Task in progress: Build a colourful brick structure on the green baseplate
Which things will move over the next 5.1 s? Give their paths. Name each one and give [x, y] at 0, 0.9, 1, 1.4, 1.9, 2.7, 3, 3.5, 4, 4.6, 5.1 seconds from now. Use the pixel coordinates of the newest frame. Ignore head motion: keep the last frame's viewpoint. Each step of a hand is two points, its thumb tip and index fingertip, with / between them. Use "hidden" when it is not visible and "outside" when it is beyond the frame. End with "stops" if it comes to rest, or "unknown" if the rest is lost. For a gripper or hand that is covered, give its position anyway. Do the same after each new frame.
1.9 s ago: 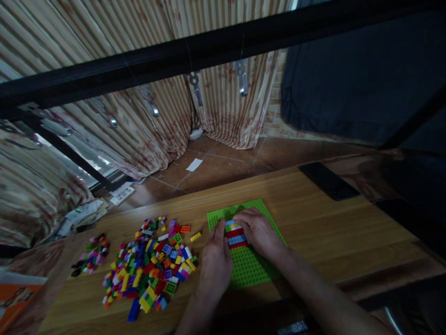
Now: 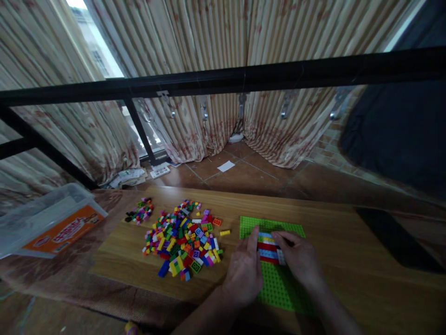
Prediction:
left hand: [257, 257]/[257, 228] [198, 220]/[204, 215] [196, 224]/[202, 221] [203, 230]/[208, 222] [204, 233]/[211, 226] [205, 231]/[210, 226] [204, 231]/[210, 226] [204, 231]/[211, 227] [171, 215]/[174, 208] [175, 219]/[176, 212] [184, 223]/[194, 213]

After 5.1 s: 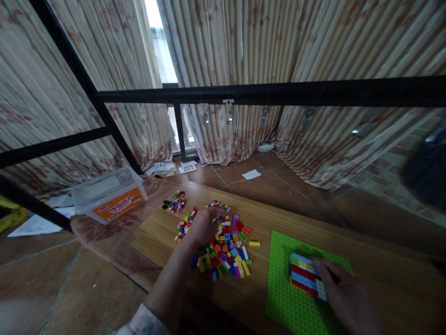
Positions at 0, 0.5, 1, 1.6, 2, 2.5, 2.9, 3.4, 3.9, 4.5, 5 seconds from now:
gray brick: hidden hidden hidden [284, 250] [292, 257] [290, 258] [246, 222] [246, 227] [279, 255] [331, 268] [320, 266]
small white brick: hidden hidden hidden [287, 258] [298, 266] [295, 273] [266, 274] [254, 263] hidden hidden hidden
left hand: [215, 221]/[225, 214] [213, 214]/[220, 213] [215, 207]/[216, 208] [288, 249]/[283, 248] [295, 257]/[292, 260] [303, 267]/[296, 279] [251, 218]/[249, 219] [251, 224]/[252, 222] [284, 251]/[282, 252] [294, 263]/[293, 261] [291, 268]/[294, 265]
right hand: [318, 262]/[311, 263] [317, 261]/[309, 263] [325, 257]/[313, 257] [320, 262]/[312, 252] [296, 271]/[292, 265] [295, 276]/[289, 276] [267, 279]/[262, 274] [259, 268]/[251, 256] [277, 263]/[279, 246] [328, 274]/[326, 262] [319, 275]/[314, 260]

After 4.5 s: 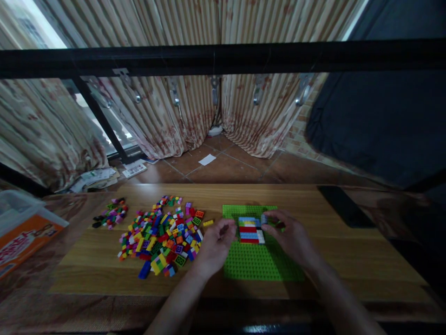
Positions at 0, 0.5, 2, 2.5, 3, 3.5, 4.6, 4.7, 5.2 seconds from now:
long yellow brick: [208, 223] [208, 223] [208, 223] [208, 223] [208, 223] [208, 223] [211, 221] [210, 221] [229, 219]
left hand: [237, 229]/[238, 227] [237, 234]/[240, 230] [237, 236]/[242, 232] [237, 237]/[241, 232] [238, 237]/[243, 229] [238, 237]/[242, 229] [207, 224]/[212, 223] [207, 224]/[212, 224] [227, 222]/[232, 221]
right hand: [263, 225]/[262, 217] [258, 229]/[254, 219] [258, 230]/[253, 220] [257, 229]/[251, 221] [257, 231]/[251, 216] [261, 217]/[255, 215] [268, 218]/[261, 212] [271, 216]/[263, 212] [275, 213]/[265, 211]

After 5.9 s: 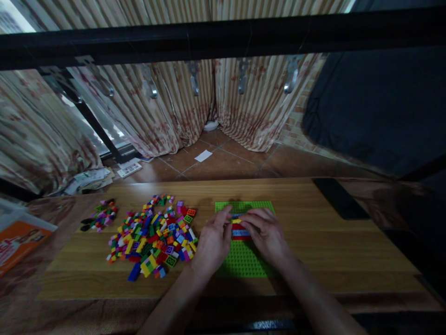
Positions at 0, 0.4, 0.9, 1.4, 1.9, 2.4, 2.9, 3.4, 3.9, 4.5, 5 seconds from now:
long yellow brick: [193, 247] [193, 247] [193, 247] [193, 247] [193, 247] [193, 247] [193, 247] [193, 247] [194, 249] [215, 225] [235, 222]
left hand: [228, 225]/[233, 207] [230, 228]/[234, 219] [231, 228]/[237, 221] [232, 229]/[238, 221] [237, 231]/[241, 217] [232, 230]/[235, 214] [184, 218]/[195, 214] [187, 241]/[195, 241] [191, 253]/[200, 253] [212, 227]/[217, 229] [233, 225]/[239, 216]
right hand: [243, 223]/[237, 221] [246, 220]/[243, 218] [248, 218]/[246, 211] [248, 216]/[246, 209] [246, 215]/[244, 213] [249, 212]/[246, 210] [263, 205]/[259, 207] [261, 207]/[257, 209] [258, 208]/[254, 210] [253, 211]/[249, 210] [242, 223]/[237, 222]

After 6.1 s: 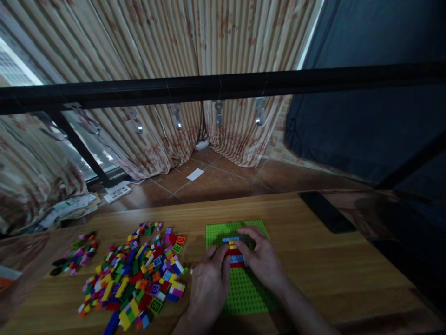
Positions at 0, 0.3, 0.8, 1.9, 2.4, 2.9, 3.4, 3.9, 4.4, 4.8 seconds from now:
orange brick: [180, 240] [180, 240] [180, 240] [180, 240] [180, 240] [180, 240] [191, 236] [220, 255] [225, 254] [243, 236]
left hand: [225, 257]/[229, 248] [225, 257]/[229, 247] [226, 258]/[230, 247] [226, 262]/[232, 249] [201, 250]/[206, 244] [180, 248]/[181, 240] [189, 240]/[194, 238] [220, 257]/[222, 249] [223, 257]/[224, 253] [212, 256]/[217, 250]
right hand: [239, 241]/[236, 232] [237, 239]/[235, 234] [236, 239]/[233, 236] [236, 240]/[235, 239] [240, 238]/[238, 238] [242, 237]/[240, 237] [242, 236]/[239, 234] [222, 263]/[216, 253] [225, 262]/[217, 258] [245, 243]/[241, 237]

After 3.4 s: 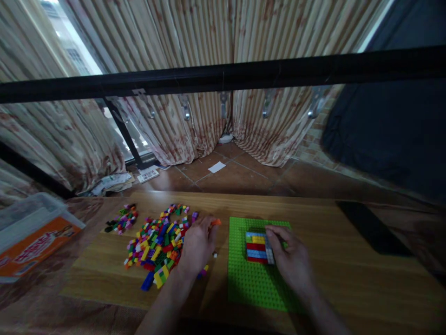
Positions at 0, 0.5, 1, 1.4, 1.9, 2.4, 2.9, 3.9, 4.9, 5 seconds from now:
orange brick: [216, 222] [245, 245] [251, 246] [271, 232] [260, 245] [259, 245] [260, 245] [258, 246] [262, 247] [262, 247]
left hand: [215, 226]/[219, 225] [245, 246]/[247, 240] [250, 247]/[249, 244] [237, 244]/[241, 240] [246, 255]/[252, 244] [250, 257]/[258, 245] [251, 259]/[258, 246] [253, 261]/[257, 247] [227, 247]/[231, 241] [216, 240]/[220, 236]
right hand: [269, 232]/[264, 229] [247, 253]/[241, 242] [250, 252]/[243, 247] [273, 239]/[268, 233] [263, 246]/[258, 244] [265, 248]/[261, 241] [276, 238]/[270, 235] [262, 239]/[264, 231] [269, 236]/[269, 234] [269, 235]/[269, 234]

